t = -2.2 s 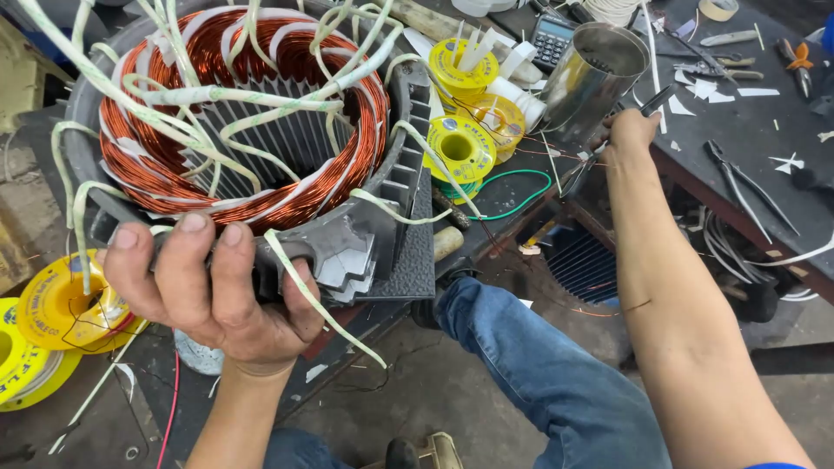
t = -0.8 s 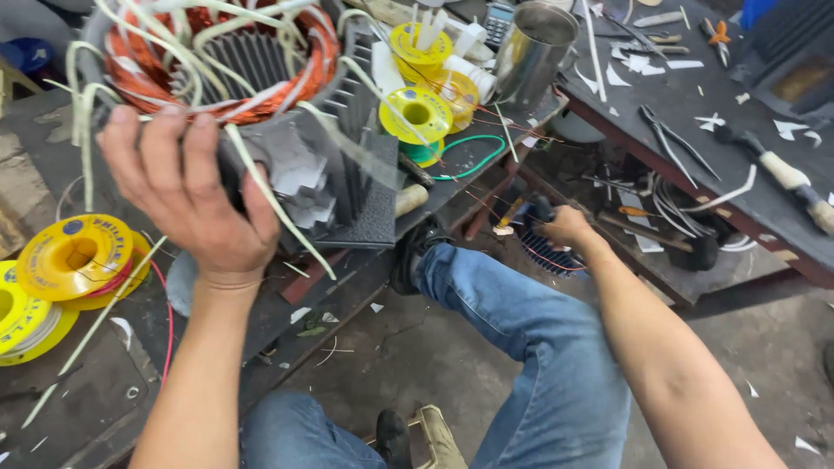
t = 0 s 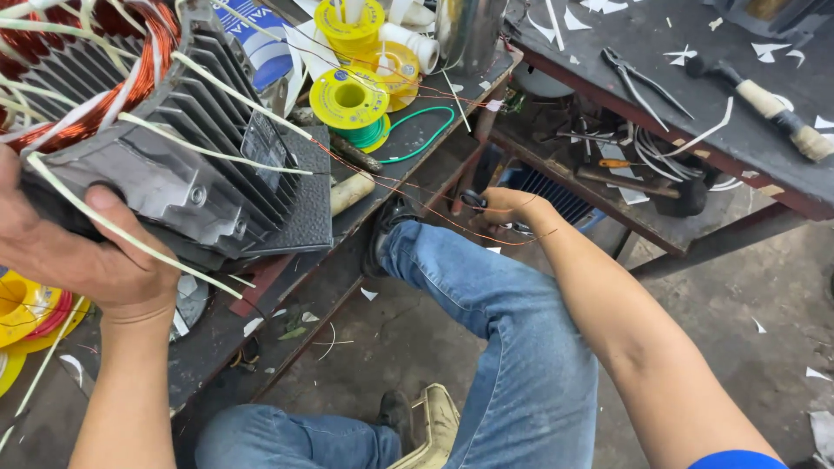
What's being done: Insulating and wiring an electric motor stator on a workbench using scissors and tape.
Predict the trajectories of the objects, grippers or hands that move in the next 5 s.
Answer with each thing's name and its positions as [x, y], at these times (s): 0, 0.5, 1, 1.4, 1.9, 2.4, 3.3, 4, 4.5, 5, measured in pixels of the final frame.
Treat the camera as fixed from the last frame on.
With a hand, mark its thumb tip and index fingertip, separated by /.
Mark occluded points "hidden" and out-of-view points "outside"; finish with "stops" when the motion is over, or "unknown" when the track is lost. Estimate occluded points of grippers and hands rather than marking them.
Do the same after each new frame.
electric motor stator with copper windings: [124, 117] [89, 130] [88, 159] [88, 159] [88, 159] [88, 159] [88, 159] [88, 159] [88, 159] [98, 67]
scissors with black and grey handles: [485, 205] [462, 199] [444, 199] [431, 197] [363, 268] [315, 367] [328, 355] [331, 361] [325, 367] [338, 301]
left hand: [93, 195]/[1, 153] [92, 197]/[8, 152] [168, 323]/[142, 289] [261, 334]/[275, 301] [298, 424]/[320, 395] [325, 432]/[331, 413] [329, 428]/[340, 424] [331, 425]/[336, 423] [329, 446]/[338, 437] [378, 388]/[391, 384]
right hand: [474, 225]/[484, 226] [458, 223]/[469, 220] [446, 222]/[440, 221] [427, 221]/[424, 217] [384, 276]/[371, 279] [280, 409]/[284, 402] [289, 409]/[314, 395] [293, 414]/[312, 400] [283, 402]/[297, 389] [285, 319]/[285, 314]

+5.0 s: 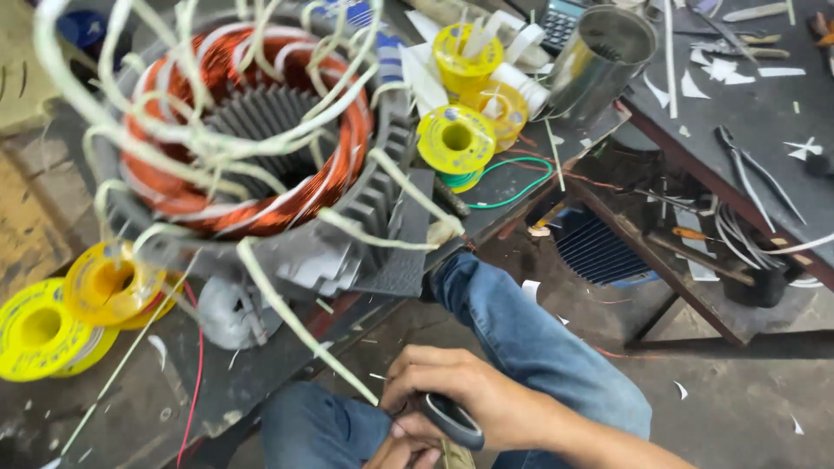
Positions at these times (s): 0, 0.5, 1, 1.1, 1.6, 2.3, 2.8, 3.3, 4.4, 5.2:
electric motor stator with copper windings: [254, 143] [229, 166] [236, 158] [239, 154] [250, 162] [248, 256] [256, 268] [256, 288] stops
scissors with black and grey handles: [443, 414] [494, 408] [575, 307] [576, 304] [548, 329] [436, 452] outside outside outside outside
left hand: [428, 450]/[440, 447] [445, 431]/[451, 404] [483, 318]/[479, 277] [491, 298]/[492, 269] [457, 339]/[465, 354] outside outside outside outside outside
right hand: [392, 427]/[387, 414] [442, 428]/[429, 410] [523, 280]/[514, 279] [525, 277]/[513, 271] [505, 321]/[493, 319] outside outside/[457, 446] outside outside outside

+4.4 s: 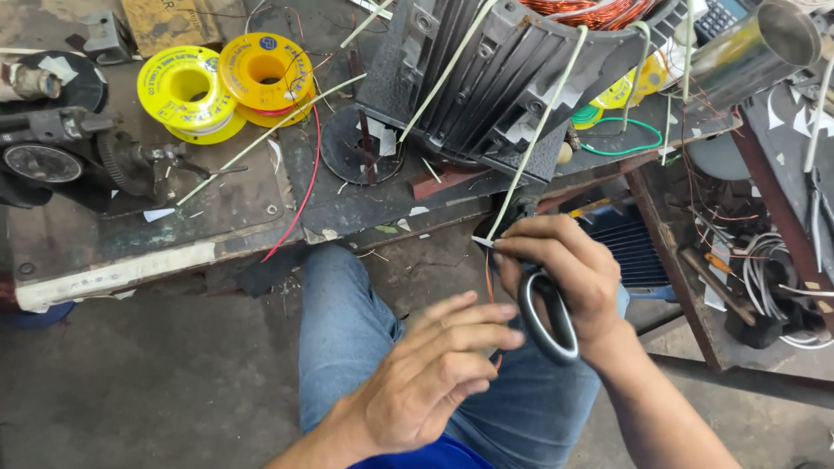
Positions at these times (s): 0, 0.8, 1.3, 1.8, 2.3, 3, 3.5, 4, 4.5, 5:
scissors with black and grey handles: [541, 297] [568, 289] [552, 324] [531, 295] [534, 301] [539, 284] [548, 278] [563, 272] [533, 330] [532, 301]
left hand: [485, 379]/[496, 372] [491, 377]/[479, 374] [399, 322]/[411, 321] [405, 329]/[414, 329] [398, 334]/[408, 339] [455, 367]/[444, 354] [418, 281]/[420, 262] [421, 313]/[450, 312] [462, 358]/[459, 363] [460, 345]/[459, 360]
right hand: [500, 253]/[498, 246] [511, 274]/[506, 255] [521, 313]/[514, 290] [494, 310]/[492, 263] [500, 320]/[494, 263] [494, 268]/[513, 211] [489, 260]/[501, 218] [503, 266]/[494, 239] [488, 337]/[477, 312] [503, 313]/[489, 266]

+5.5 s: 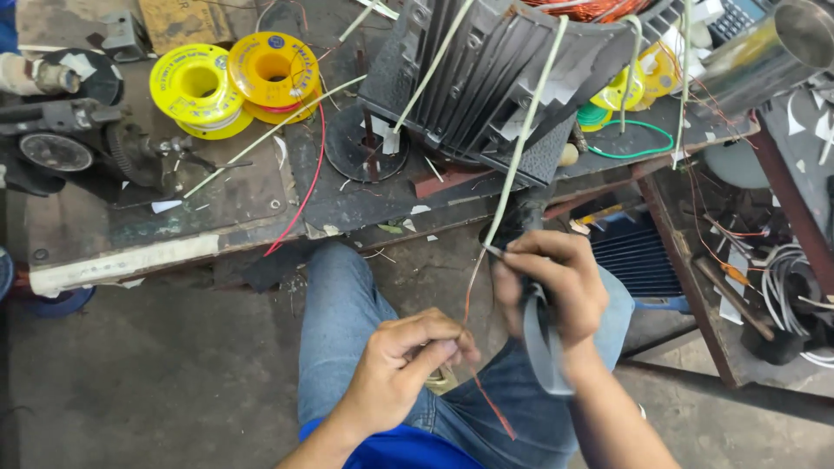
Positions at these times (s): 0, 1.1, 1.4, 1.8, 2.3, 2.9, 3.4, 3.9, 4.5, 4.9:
scissors with black and grey handles: [537, 313] [513, 320] [515, 309] [521, 303] [503, 311] [497, 292] [502, 278] [483, 267] [510, 263] [519, 317]
left hand: [457, 340]/[469, 350] [420, 310]/[446, 318] [417, 312]/[438, 318] [424, 314]/[442, 321] [415, 312]/[434, 319] [390, 301]/[412, 321] [427, 318]/[443, 319] [455, 400]/[465, 379] [408, 277]/[422, 265] [432, 297]/[447, 285]
right hand: [505, 263]/[511, 260] [468, 348]/[465, 300] [461, 302]/[472, 291] [468, 294]/[474, 283] [453, 297]/[461, 293] [464, 261]/[488, 269] [522, 220]/[514, 204] [450, 222]/[458, 247] [462, 232]/[464, 229] [478, 323]/[467, 288]

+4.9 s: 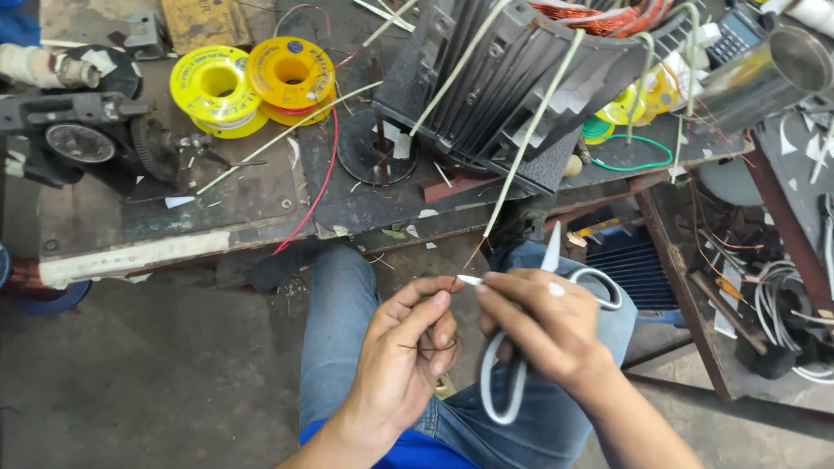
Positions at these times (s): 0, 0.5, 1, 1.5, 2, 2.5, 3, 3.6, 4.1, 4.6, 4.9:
scissors with black and grey handles: [532, 317] [530, 293] [532, 300] [534, 298] [539, 302] [533, 296] [558, 293] [541, 332] [531, 294] [532, 299] [531, 304]
left hand: [445, 297]/[460, 285] [448, 304]/[461, 292] [447, 306]/[456, 297] [452, 307]/[458, 285] [446, 308]/[459, 276] [472, 336]/[513, 309] [469, 320]/[464, 303] [413, 292]/[426, 308] [423, 302]/[432, 320] [432, 320]/[447, 329] [442, 323]/[450, 321]
right hand: [492, 321]/[482, 287] [497, 282]/[488, 258] [492, 294]/[481, 277] [485, 304]/[478, 284] [481, 295]/[485, 289] [507, 273]/[480, 283] [536, 286]/[535, 306] [520, 308]/[507, 279] [510, 268]/[495, 243] [505, 267]/[502, 248] [491, 294]/[479, 270]

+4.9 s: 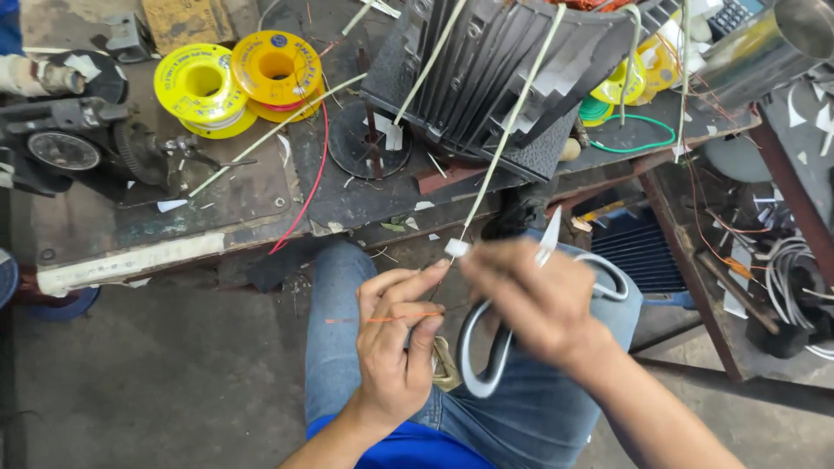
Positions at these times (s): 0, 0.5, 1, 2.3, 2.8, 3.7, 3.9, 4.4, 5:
scissors with black and grey handles: [521, 293] [524, 303] [511, 271] [500, 280] [538, 284] [516, 280] [516, 275] [524, 272] [511, 290]
left hand: [431, 317]/[441, 314] [441, 325]/[447, 312] [393, 252]/[414, 275] [408, 276]/[421, 260] [423, 281]/[433, 257] [434, 290]/[453, 273] [431, 288]/[448, 272] [435, 289]/[441, 263] [436, 289]/[440, 263]
right hand: [480, 285]/[467, 261] [481, 303]/[463, 275] [502, 222]/[481, 238] [435, 260]/[446, 249] [491, 297]/[501, 297] [493, 262]/[476, 233] [493, 245]/[477, 222] [488, 292]/[476, 225] [464, 301]/[456, 253]

